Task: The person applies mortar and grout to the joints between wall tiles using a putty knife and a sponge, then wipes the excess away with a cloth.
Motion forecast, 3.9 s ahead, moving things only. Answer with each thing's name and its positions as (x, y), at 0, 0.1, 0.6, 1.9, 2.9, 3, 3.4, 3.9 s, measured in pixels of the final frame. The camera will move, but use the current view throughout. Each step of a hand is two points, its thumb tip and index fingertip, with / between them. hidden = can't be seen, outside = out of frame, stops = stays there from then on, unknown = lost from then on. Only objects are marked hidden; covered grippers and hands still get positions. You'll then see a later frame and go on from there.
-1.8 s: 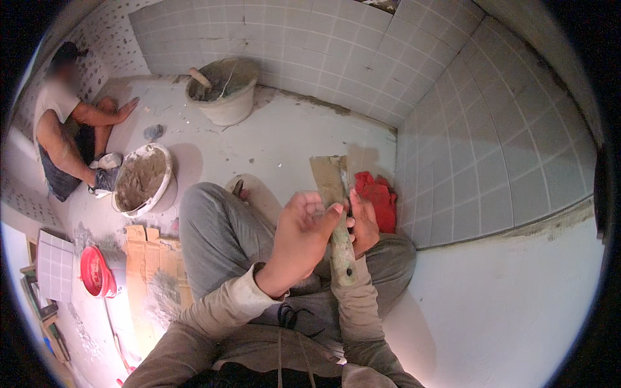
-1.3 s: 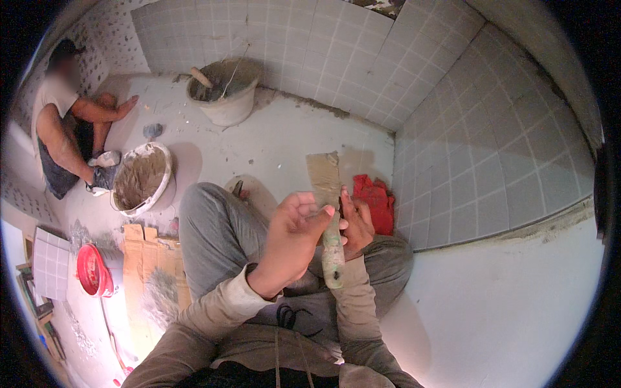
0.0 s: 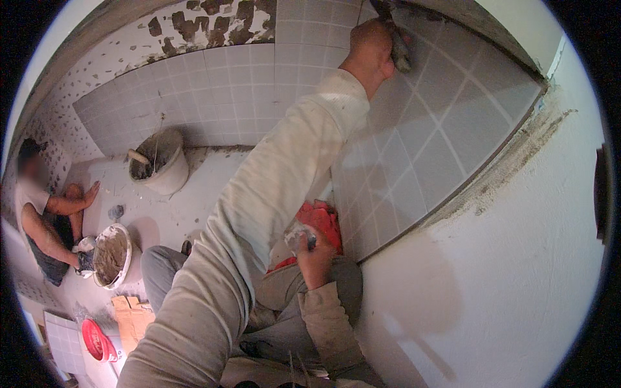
putty knife with pale green handle: (391, 31) (395, 30) (397, 25) (393, 53) (390, 42) (393, 40) (404, 47) (390, 48)
left hand: (390, 20)/(400, 19) (394, 19)/(404, 20) (393, 15)/(405, 14) (384, 46)/(393, 38) (389, 26)/(397, 29) (392, 24)/(400, 27) (401, 24)/(409, 22) (387, 31)/(396, 28)

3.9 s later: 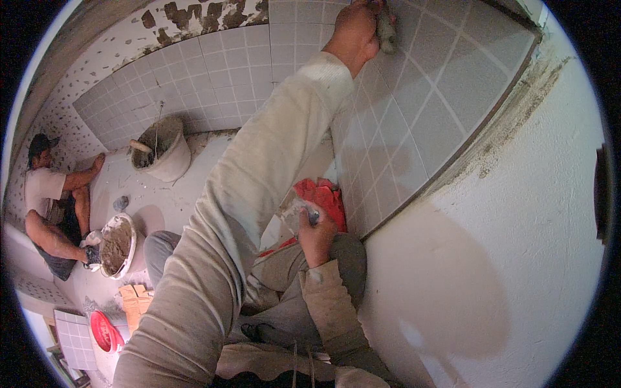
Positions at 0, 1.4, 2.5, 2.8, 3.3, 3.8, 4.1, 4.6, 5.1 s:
putty knife with pale green handle: (383, 18) (399, 135) (207, 214) (216, 221) (224, 228) (210, 252) (205, 261) (217, 257) (228, 263)
wide metal scraper with dark grip: (301, 214) hidden (233, 231) (239, 235) (248, 235) (276, 218) (266, 222) (240, 229) (238, 233)
left hand: (379, 1)/outside (391, 134)/(400, 106) (218, 229)/(213, 211) (218, 232)/(220, 221) (224, 240)/(226, 229) (204, 256)/(212, 244) (199, 260)/(206, 249) (218, 255)/(223, 247) (229, 259)/(228, 253)
right hand: (303, 210)/(307, 204) (298, 208)/(310, 193) (244, 219)/(247, 213) (248, 220)/(250, 215) (260, 219)/(261, 214) (283, 212)/(289, 205) (273, 222)/(275, 213) (246, 241)/(248, 227) (241, 254)/(243, 235)

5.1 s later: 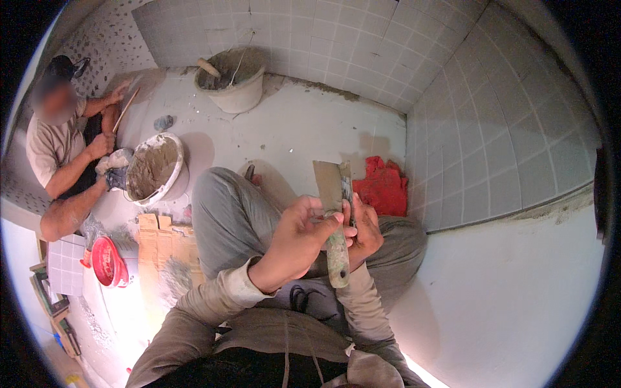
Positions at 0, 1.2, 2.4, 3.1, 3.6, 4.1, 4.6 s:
putty knife with pale green handle: (334, 219) (420, 147) (535, 70) (540, 56) (533, 83) (521, 67) (530, 74)
wide metal scraper with dark grip: (346, 189) (400, 201) (383, 200) stops
left hand: (339, 215)/(335, 209) (426, 135)/(421, 131) (533, 38)/(537, 56) (535, 65)/(537, 45) (531, 81)/(532, 71) (529, 44)/(535, 60) (529, 44)/(539, 47)
right hand: (340, 212)/(354, 193) (396, 197)/(402, 188) (383, 196)/(388, 191) stops

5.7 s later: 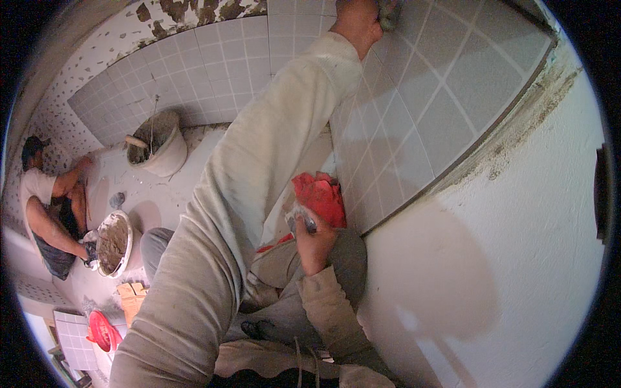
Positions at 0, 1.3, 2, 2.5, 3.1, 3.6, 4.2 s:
putty knife with pale green handle: (389, 12) (416, 15) (481, 98) (205, 202) (198, 222) (212, 219) (217, 230)
wide metal scraper with dark grip: (301, 219) (304, 224) (294, 221) (285, 219) (220, 214) (263, 186) (233, 198)
left hand: outside outside (494, 81)/(491, 59) (200, 218)/(202, 193) (197, 224)/(195, 214) (208, 231)/(208, 214) (213, 233)/(212, 223)
right hand: (299, 217)/(304, 208) (301, 216)/(305, 208) (301, 217)/(305, 211) (295, 212)/(298, 202) (229, 198)/(233, 191) (274, 183)/(283, 171) (240, 208)/(245, 199)

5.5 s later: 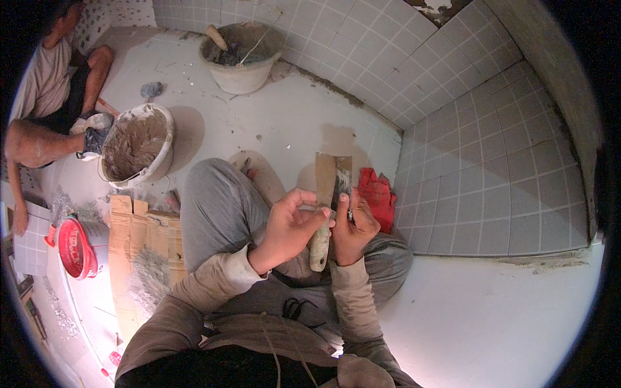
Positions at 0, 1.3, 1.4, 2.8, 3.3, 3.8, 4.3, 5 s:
putty knife with pale green handle: (324, 210) (336, 211) (339, 211) (544, 117) (526, 111) (535, 117) (543, 135) (528, 162)
wide metal scraper with dark grip: (343, 182) (352, 194) (356, 202) (350, 208) (350, 202) (353, 209) stops
left hand: (324, 214)/(320, 202) (332, 214)/(332, 200) (335, 212)/(335, 198) (542, 104)/(543, 102) (532, 113)/(530, 111) (540, 100)/(543, 103) (549, 122)/(553, 122) (535, 150)/(534, 149)
right hand: (344, 198)/(350, 186) (353, 215)/(358, 197) (359, 215)/(365, 198) (355, 210)/(356, 203) (356, 213)/(357, 206) stops

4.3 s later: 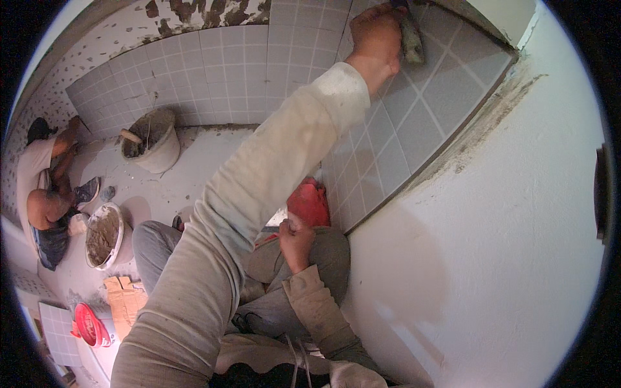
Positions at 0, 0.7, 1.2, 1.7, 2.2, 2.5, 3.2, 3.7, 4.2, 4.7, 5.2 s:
putty knife with pale green handle: (408, 27) (393, 66) (384, 37) (413, 35) (314, 132) (210, 172) (211, 184) (219, 203) (225, 202) (222, 210) (224, 211)
wide metal scraper with dark grip: (276, 219) (278, 219) (280, 220) (283, 224) (281, 225) (282, 219) (226, 195) (244, 184) (276, 190) (254, 182) (230, 189)
left hand: (400, 9)/(406, 5) (387, 46)/(391, 47) (376, 12)/(385, 12) (395, 12)/(407, 11) (303, 135)/(306, 113) (210, 182)/(209, 168) (213, 205)/(210, 188) (220, 208)/(222, 196) (218, 201)/(220, 194) (219, 199)/(218, 202) (219, 200)/(218, 201)
right hand: (283, 222)/(283, 215) (288, 225)/(288, 218) (288, 227)/(289, 218) (286, 225)/(288, 217) (292, 224)/(294, 217) (296, 221)/(298, 214) (242, 178)/(241, 178) (263, 167)/(259, 170) (288, 184)/(291, 179) (260, 187)/(265, 178) (235, 193)/(240, 184)

